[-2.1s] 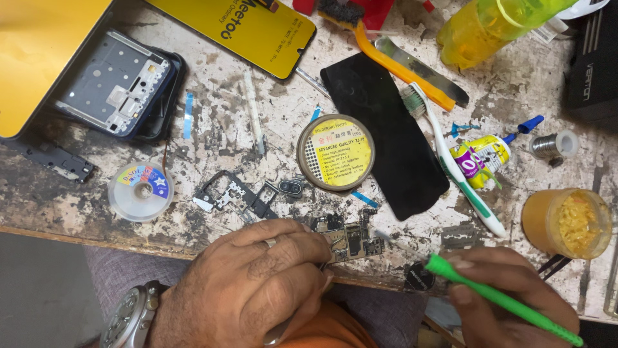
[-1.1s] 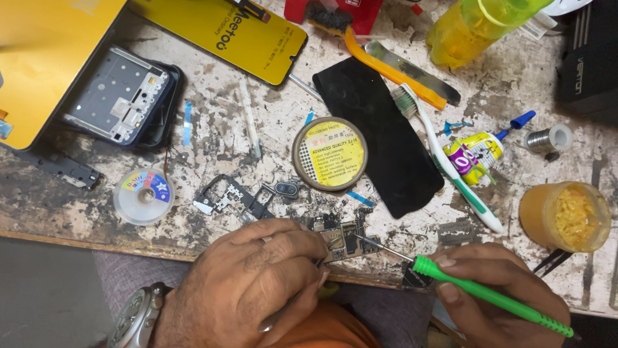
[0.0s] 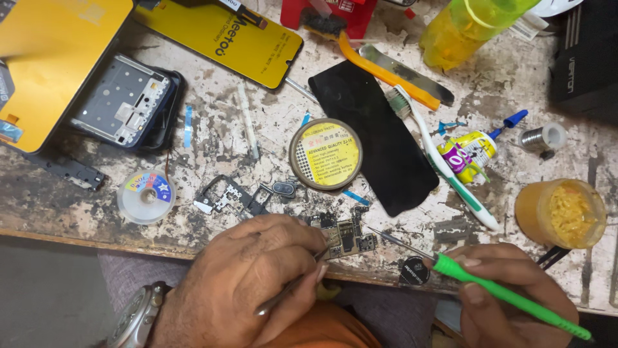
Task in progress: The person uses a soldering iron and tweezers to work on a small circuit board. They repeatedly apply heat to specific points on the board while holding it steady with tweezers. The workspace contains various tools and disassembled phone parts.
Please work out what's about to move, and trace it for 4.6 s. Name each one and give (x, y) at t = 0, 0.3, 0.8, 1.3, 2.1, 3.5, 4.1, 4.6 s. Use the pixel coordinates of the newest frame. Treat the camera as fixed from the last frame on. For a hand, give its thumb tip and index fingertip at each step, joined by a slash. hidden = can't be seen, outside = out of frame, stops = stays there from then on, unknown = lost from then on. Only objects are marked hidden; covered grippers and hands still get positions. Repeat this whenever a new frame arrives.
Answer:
green-handled soldering iron: (478, 281) (474, 301) (468, 294) (454, 285) (465, 286) (460, 282) stops
metal tweezers: (293, 283) (284, 269) (276, 278) (275, 291) stops
small phone circuit board: (340, 236) (342, 238) (337, 241) (325, 233) stops
left hand: (325, 275)/(308, 259) (307, 268)/(296, 256) (305, 272)/(291, 260) (306, 282)/(288, 271) (306, 284)/(291, 269) (307, 279)/(291, 261) stops
right hand: (471, 286)/(478, 271) (476, 300)/(477, 278) (439, 294)/(444, 274) (430, 274)/(435, 262) (439, 274)/(441, 261) (432, 277)/(435, 260) stops

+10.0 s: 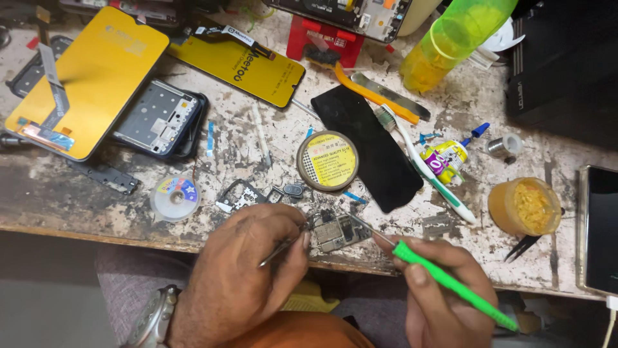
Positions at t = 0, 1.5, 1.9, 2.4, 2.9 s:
green-handled soldering iron: (432, 271) (410, 279) stops
metal tweezers: (285, 246) (291, 258) stops
small phone circuit board: (337, 230) (332, 218) stops
left hand: (306, 248)/(290, 229) (311, 258)/(300, 240) stops
right hand: (414, 268)/(416, 250) (394, 268)/(397, 257) (393, 268)/(396, 256) stops

